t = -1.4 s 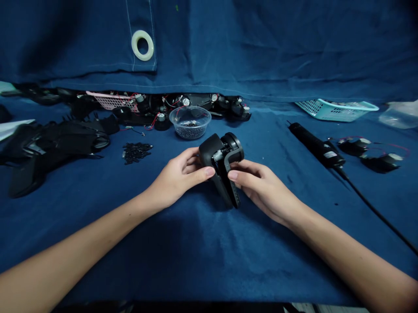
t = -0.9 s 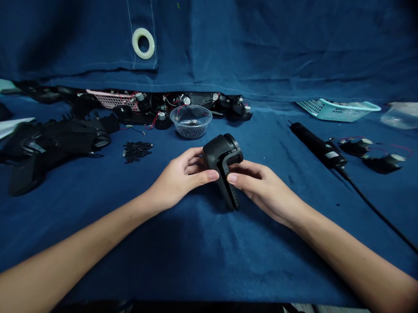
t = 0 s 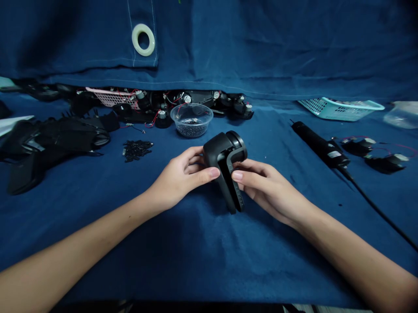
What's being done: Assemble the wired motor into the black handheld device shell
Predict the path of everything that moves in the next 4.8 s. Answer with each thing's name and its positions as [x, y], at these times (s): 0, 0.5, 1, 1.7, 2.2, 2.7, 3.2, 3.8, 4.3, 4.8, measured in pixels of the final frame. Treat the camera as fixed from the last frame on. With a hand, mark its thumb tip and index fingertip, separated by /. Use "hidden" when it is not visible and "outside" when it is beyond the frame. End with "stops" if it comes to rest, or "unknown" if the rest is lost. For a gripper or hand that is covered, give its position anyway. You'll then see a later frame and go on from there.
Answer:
black device shell with battery compartment: [219, 170] [219, 170] [217, 170] [212, 168] [212, 167] [212, 167] [211, 170] stops
black cover with wired motor: [234, 167] [230, 167] [231, 166] [240, 160] [239, 159] [239, 160] [244, 162] stops
left hand: [221, 170]/[214, 151] [225, 177]/[215, 154] [222, 171]/[214, 153] [210, 166]/[211, 143] [211, 166]/[212, 143] [209, 164]/[211, 142] [201, 161]/[211, 145] [198, 161]/[212, 149] stops
right hand: [230, 173]/[221, 167] [224, 177]/[219, 170] [226, 175]/[222, 168] [242, 165]/[242, 154] [241, 167]/[236, 152] [241, 166]/[237, 152] [259, 160]/[241, 156] [263, 157]/[237, 158] [261, 157]/[238, 159] [260, 157]/[241, 162]

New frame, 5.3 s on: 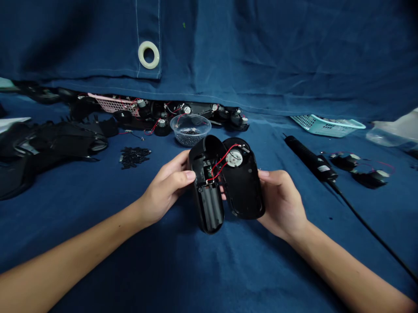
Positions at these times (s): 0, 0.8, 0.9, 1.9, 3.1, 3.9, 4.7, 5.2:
black device shell with battery compartment: [206, 183] [206, 183] [206, 183] [214, 176] [217, 182] [222, 197] [207, 181] [208, 184]
black cover with wired motor: [242, 178] [242, 178] [242, 178] [237, 171] [230, 182] [227, 185] [207, 171] [208, 177]
left hand: [196, 173]/[208, 160] [196, 173]/[208, 162] [196, 173]/[208, 162] [212, 183]/[208, 153] [218, 199]/[211, 164] [219, 191]/[214, 155] [207, 175]/[194, 150] [206, 174]/[192, 160]
right hand: [253, 172]/[232, 173] [254, 172]/[235, 175] [254, 172]/[237, 176] [233, 186]/[230, 159] [218, 201]/[218, 180] [213, 193]/[214, 166] [216, 183]/[205, 186] [217, 179]/[205, 193]

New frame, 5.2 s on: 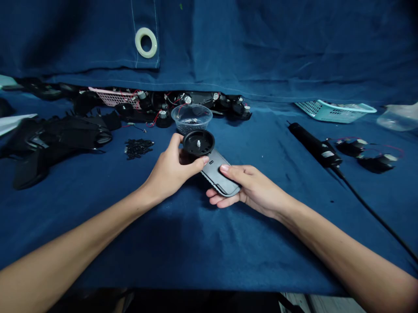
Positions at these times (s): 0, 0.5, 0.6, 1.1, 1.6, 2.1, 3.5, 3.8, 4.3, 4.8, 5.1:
black device shell with battery compartment: [210, 170] [219, 160] [221, 160] [219, 161] [221, 165] [224, 151] [231, 170] [232, 171] [234, 171] [234, 170] [238, 174]
black cover with wired motor: [210, 163] [210, 159] [211, 160] [207, 167] [209, 172] [213, 154] [224, 173] [224, 174] [225, 174] [226, 174] [230, 177]
left hand: [208, 161]/[194, 147] [209, 160]/[210, 139] [210, 168]/[210, 141] [209, 182]/[215, 146] [209, 181]/[218, 153] [212, 161]/[203, 128] [216, 164]/[203, 138] [216, 165]/[205, 139] [215, 174]/[217, 144] [215, 175]/[215, 147] [216, 178]/[220, 143]
right hand: [218, 165]/[208, 178] [220, 172]/[228, 177] [222, 171]/[223, 169] [227, 169]/[221, 154] [227, 171]/[220, 159] [218, 161]/[220, 132] [217, 171]/[215, 143] [217, 173]/[215, 145] [217, 164]/[214, 144] [218, 166]/[214, 143] [221, 168]/[214, 145]

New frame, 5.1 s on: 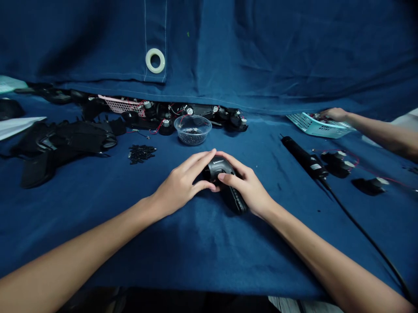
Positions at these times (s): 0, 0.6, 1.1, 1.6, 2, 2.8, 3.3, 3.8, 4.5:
black device shell with battery compartment: [233, 182] [237, 187] [231, 180] [228, 181] [231, 180] [238, 173] [256, 173] [254, 175] [253, 178]
black cover with wired motor: [225, 183] [229, 188] [222, 178] [220, 179] [217, 175] [212, 172] [221, 175] [216, 177] [216, 185]
left hand: [213, 184]/[218, 153] [215, 186]/[217, 145] [212, 177]/[212, 146] [210, 176]/[214, 147] [209, 174]/[212, 145] [204, 168]/[206, 143] [207, 182]/[203, 148] [200, 173]/[208, 148] [201, 176]/[207, 151]
right hand: [218, 175]/[213, 154] [220, 176]/[213, 157] [223, 160]/[213, 153] [224, 160]/[215, 151] [227, 158]/[219, 149] [241, 151]/[231, 141] [263, 141]/[242, 137] [260, 145]/[245, 134] [253, 148]/[239, 148]

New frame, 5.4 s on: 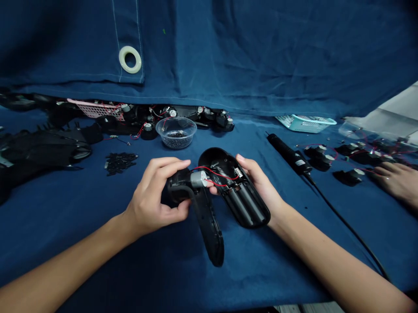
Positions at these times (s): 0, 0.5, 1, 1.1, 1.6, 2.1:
black cover with wired motor: [201, 207] [198, 195] [199, 193] [199, 195] [198, 194] [201, 199]
right hand: [233, 155]/[217, 166] [236, 152]/[222, 165] [235, 152]/[219, 159] [235, 152]/[219, 159] [226, 159]/[214, 162] [221, 163]/[210, 168]

